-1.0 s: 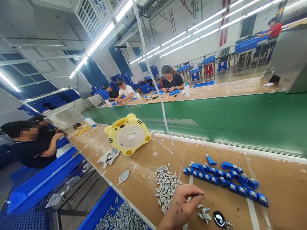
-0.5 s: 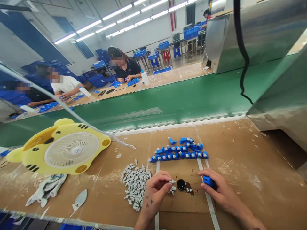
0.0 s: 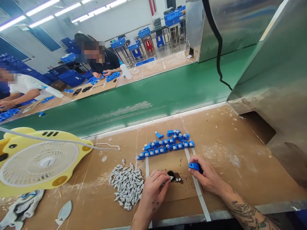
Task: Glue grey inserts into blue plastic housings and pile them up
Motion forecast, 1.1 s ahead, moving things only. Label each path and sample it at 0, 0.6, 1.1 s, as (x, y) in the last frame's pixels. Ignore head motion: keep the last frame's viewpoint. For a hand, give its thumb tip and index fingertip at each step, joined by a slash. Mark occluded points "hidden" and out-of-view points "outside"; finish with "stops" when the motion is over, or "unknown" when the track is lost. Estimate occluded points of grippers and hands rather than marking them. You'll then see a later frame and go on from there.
small grey insert: (170, 178) (168, 178) (185, 175)
left hand: (167, 178)/(171, 180) (165, 178)/(169, 181) (182, 176)/(185, 179)
right hand: (188, 168)/(186, 166) (192, 166)/(187, 162) (190, 162)/(189, 174)

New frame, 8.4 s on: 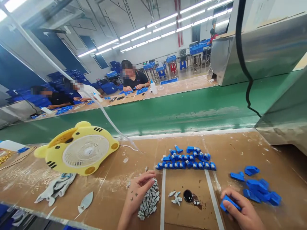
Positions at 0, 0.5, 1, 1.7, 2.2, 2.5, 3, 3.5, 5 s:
blue plastic housing: (230, 204) (225, 203) (228, 199) (223, 199) (215, 193) (208, 193) (207, 193) (178, 147) hidden
small grey insert: (155, 174) (182, 196) (184, 195) (184, 196) (197, 194) (203, 195) (200, 193) hidden hidden
left hand: (154, 179)/(155, 177) (183, 191)/(182, 198) (181, 193)/(183, 196) (180, 194)/(180, 204) (193, 192)/(195, 199) (201, 194)/(206, 205) (200, 193)/(205, 200) (176, 146)/(179, 149) (152, 172)/(154, 169)
right hand: (220, 197)/(219, 202) (217, 191)/(221, 207) (223, 188)/(214, 194) (215, 190)/(210, 194) (216, 185)/(211, 191) (209, 184)/(205, 190) (204, 185)/(200, 192) (251, 191)/(239, 186) (217, 192)/(225, 207)

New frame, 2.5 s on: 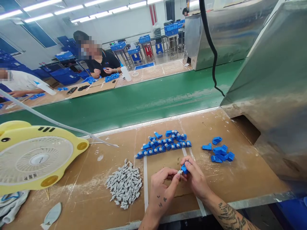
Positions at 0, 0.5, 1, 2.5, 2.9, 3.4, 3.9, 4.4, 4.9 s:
blue plastic housing: (185, 169) (183, 169) (156, 134) hidden hidden hidden hidden hidden hidden
blue plastic housing: hidden hidden hidden (200, 173) (197, 169) (193, 169) (194, 168) (186, 170) (181, 170)
small grey insert: hidden hidden hidden (134, 160) (150, 174) (166, 177) (167, 176) (179, 175) (176, 174)
left hand: (178, 171)/(182, 179) (177, 171)/(182, 176) (155, 134)/(157, 136) (132, 164)/(135, 161) (149, 174)/(150, 176) (162, 178)/(169, 181) (162, 176)/(168, 178) (175, 176)/(177, 179) (173, 176)/(178, 178)
right hand: (185, 161)/(182, 167) (181, 163)/(179, 170) (217, 157)/(209, 156) (192, 166)/(198, 175) (190, 162)/(195, 170) (186, 161)/(191, 173) (187, 161)/(190, 172) (180, 159)/(181, 171) (175, 159)/(179, 171)

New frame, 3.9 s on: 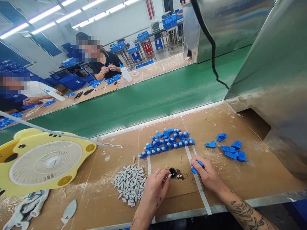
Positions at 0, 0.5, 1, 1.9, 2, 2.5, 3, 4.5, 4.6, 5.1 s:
blue plastic housing: (197, 167) (188, 169) (184, 169) hidden hidden hidden hidden hidden hidden hidden
small grey insert: (170, 175) (181, 175) (178, 173) hidden hidden hidden hidden hidden hidden hidden
blue plastic housing: (211, 145) (211, 145) (211, 145) (211, 145) (211, 145) (211, 146) (199, 164) (186, 172) (186, 172) (154, 145)
small grey insert: hidden hidden hidden hidden hidden hidden (158, 173) (180, 176) (180, 176) hidden
left hand: (165, 175)/(171, 176) (177, 176)/(180, 178) (175, 175)/(180, 177) (141, 146)/(143, 145) (130, 150)/(132, 149) (135, 161)/(137, 161) (155, 172)/(157, 174) (177, 177)/(181, 180) (176, 177)/(180, 179) (157, 139)/(160, 141)
right hand: (189, 160)/(194, 170) (182, 159)/(184, 170) (176, 159)/(182, 170) (221, 150)/(217, 151) (218, 150)/(211, 146) (210, 146)/(209, 146) (198, 154)/(196, 161) (178, 164)/(185, 173) (179, 164)/(184, 173) (205, 161)/(200, 160)

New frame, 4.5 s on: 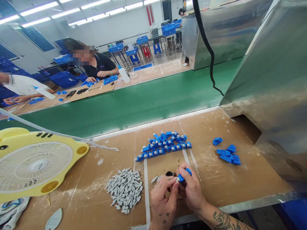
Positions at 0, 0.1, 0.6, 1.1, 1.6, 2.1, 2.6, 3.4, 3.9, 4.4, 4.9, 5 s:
blue plastic housing: (184, 175) (184, 175) (152, 148) hidden hidden hidden hidden hidden hidden hidden hidden hidden
pair of blue plastic housings: hidden hidden hidden hidden (216, 146) (218, 147) (206, 157) (196, 169) (185, 173) (183, 172) (187, 176) (186, 176)
small grey insert: hidden hidden hidden hidden hidden (155, 182) (164, 180) (167, 179) (177, 177) (175, 175) (176, 178) (177, 179)
left hand: (175, 181)/(179, 183) (174, 181)/(178, 183) (155, 142)/(159, 144) (124, 157)/(128, 156) (128, 168)/(130, 171) (153, 180)/(155, 181) (163, 180)/(165, 180) (163, 177)/(166, 182) (174, 177)/(177, 181) (173, 174)/(176, 179) (174, 179)/(177, 182) (173, 181)/(177, 182)
right hand: (177, 168)/(182, 177) (177, 167)/(182, 177) (203, 164)/(197, 163) (219, 160)/(218, 158) (211, 149)/(209, 144) (211, 149)/(211, 141) (200, 159)/(199, 150) (191, 165)/(189, 163) (181, 166)/(180, 170) (180, 167)/(180, 169) (182, 172)/(179, 170) (182, 170)/(178, 171)

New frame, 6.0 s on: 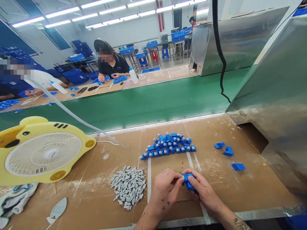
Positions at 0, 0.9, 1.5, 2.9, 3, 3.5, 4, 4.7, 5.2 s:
pair of blue plastic housings: (189, 181) (195, 175) (198, 172) (198, 170) (198, 170) (198, 170) (192, 172) (190, 173) (186, 170)
small grey insert: (186, 175) (193, 166) (197, 164) (196, 162) (195, 162) (195, 162) (190, 167) hidden hidden
small grey insert: hidden hidden hidden hidden (160, 175) (170, 180) (180, 176) (184, 172) (180, 169)
left hand: (181, 175)/(184, 183) (134, 173)/(136, 174) (135, 174)/(142, 172) (156, 169)/(159, 171) (160, 173)/(161, 178) (167, 177)/(170, 183) (177, 174)/(178, 180) (187, 174)/(188, 181) (183, 172)/(184, 178)
right hand: (188, 176)/(180, 177) (197, 174)/(187, 166) (199, 169)/(191, 164) (199, 167)/(193, 163) (199, 167)/(193, 163) (198, 166)/(192, 163) (194, 172)/(185, 164) (190, 174)/(184, 167) (187, 170)/(179, 163)

